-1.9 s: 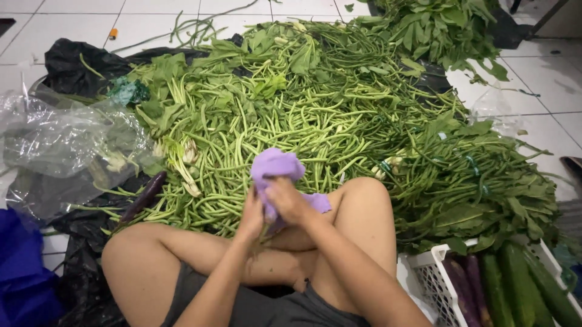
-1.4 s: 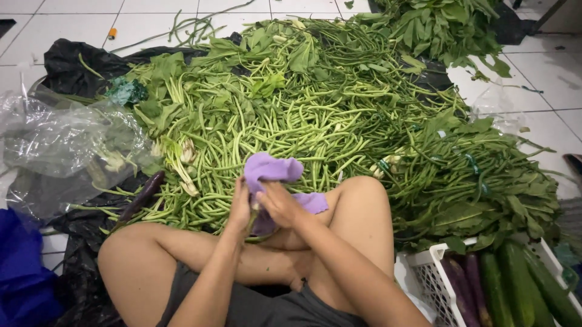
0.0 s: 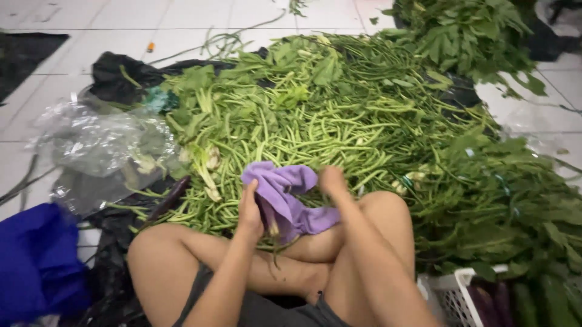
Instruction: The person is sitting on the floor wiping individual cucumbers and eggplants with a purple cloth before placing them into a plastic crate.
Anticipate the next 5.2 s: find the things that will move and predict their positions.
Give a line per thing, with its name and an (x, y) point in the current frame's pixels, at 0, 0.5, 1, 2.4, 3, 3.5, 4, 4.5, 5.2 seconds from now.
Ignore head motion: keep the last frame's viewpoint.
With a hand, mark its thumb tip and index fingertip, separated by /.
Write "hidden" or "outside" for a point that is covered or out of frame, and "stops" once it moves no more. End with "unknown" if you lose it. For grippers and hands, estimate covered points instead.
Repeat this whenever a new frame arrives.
purple cloth: (286, 198) (294, 226) (300, 217) (306, 197) (312, 193) (305, 194) (305, 193) (309, 195) (311, 190)
long purple eggplant: (266, 213) (284, 203) (276, 213) (293, 218) (333, 213) (327, 212) (321, 211) (307, 224) (303, 229)
left hand: (258, 177)/(257, 174) (268, 165)/(273, 168) (264, 174)/(278, 176) (283, 187)/(299, 198) (340, 187)/(325, 184) (271, 175)/(289, 170) (328, 221)/(317, 197) (311, 205)/(310, 206) (310, 210)/(318, 215)
right hand: (329, 176)/(327, 172) (205, 145)/(211, 101) (243, 186)/(232, 177) (293, 192)/(297, 174) (327, 176)/(326, 155) (305, 215)/(303, 189) (336, 175)/(331, 173) (324, 175)/(315, 178) (325, 175)/(322, 180)

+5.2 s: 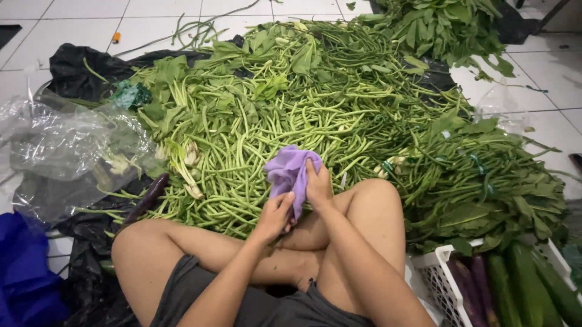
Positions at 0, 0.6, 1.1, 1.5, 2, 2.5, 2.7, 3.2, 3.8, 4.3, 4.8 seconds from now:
purple cloth: (291, 175) (288, 179) (286, 179) (288, 180) (280, 177) (289, 178) (284, 174) (276, 181) (269, 181) (282, 190) (285, 186)
long purple eggplant: (286, 213) (283, 204) (283, 205) (279, 207) (277, 209) (286, 207) (278, 212) (272, 217) (268, 217) (281, 213) (288, 202)
left hand: (291, 195)/(299, 199) (297, 196)/(290, 196) (295, 197)/(294, 205) (275, 189)/(284, 204) (267, 190)/(281, 188) (284, 193)/(291, 205) (272, 188)/(284, 193) (273, 189)/(281, 181) (262, 187)/(273, 183) (288, 208)/(288, 196) (288, 202)/(289, 187)
right hand: (305, 159)/(302, 164) (307, 163)/(299, 177) (297, 164)/(292, 175) (285, 171)/(294, 155) (272, 185)/(280, 155) (302, 164)/(294, 169) (279, 179)/(285, 163) (270, 185)/(277, 162) (266, 195)/(270, 165) (278, 183)/(279, 165) (297, 160)/(293, 173)

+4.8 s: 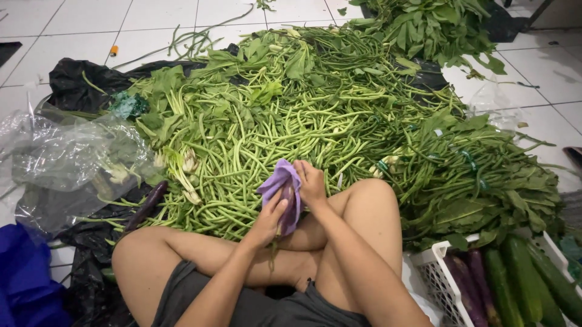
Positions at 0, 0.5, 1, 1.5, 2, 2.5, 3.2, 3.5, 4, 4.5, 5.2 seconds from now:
long purple eggplant: (286, 203) (288, 201) (285, 202) (284, 202) (283, 204) (282, 207) (284, 206) (266, 196) (277, 210) (277, 213) (269, 221)
left hand: (286, 203)/(288, 189) (288, 203)/(288, 185) (296, 206)/(290, 187) (295, 206)/(289, 187) (290, 203)/(287, 188) (289, 202)/(286, 187) (290, 200)/(288, 188) (266, 188)/(265, 182) (271, 187)/(272, 177) (270, 197)/(278, 192) (263, 200)/(273, 199)
right hand: (294, 162)/(291, 174) (300, 161)/(297, 168) (292, 164)/(291, 179) (290, 165)/(297, 176) (288, 168)/(297, 178) (284, 171)/(289, 175) (284, 169)/(285, 170) (275, 191)/(278, 180) (276, 188)/(278, 165) (274, 191)/(274, 165) (271, 203)/(261, 179)

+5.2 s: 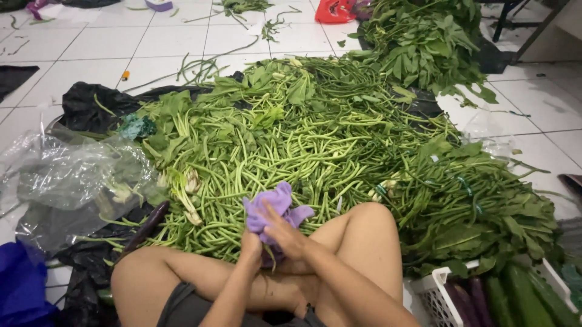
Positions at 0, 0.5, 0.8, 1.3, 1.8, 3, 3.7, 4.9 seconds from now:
purple cloth: (275, 208) (274, 211) (275, 210) (279, 212) (279, 215) (290, 199) (279, 210) (290, 228)
long purple eggplant: (267, 243) (270, 242) (276, 240) (281, 229) (277, 235) (286, 223) (279, 239) (270, 212)
left hand: (261, 223)/(271, 221) (272, 222)/(273, 215) (275, 223)/(282, 220) (276, 224)/(283, 213) (282, 221)/(282, 207) (283, 241)/(290, 212) (283, 233)/(286, 230) (253, 212)/(269, 218)
right hand: (269, 226)/(260, 201) (267, 216)/(271, 189) (266, 217)/(270, 189) (288, 193)/(280, 198) (288, 190)/(285, 197) (309, 177)/(302, 190) (279, 202)/(273, 201) (288, 203)/(286, 197)

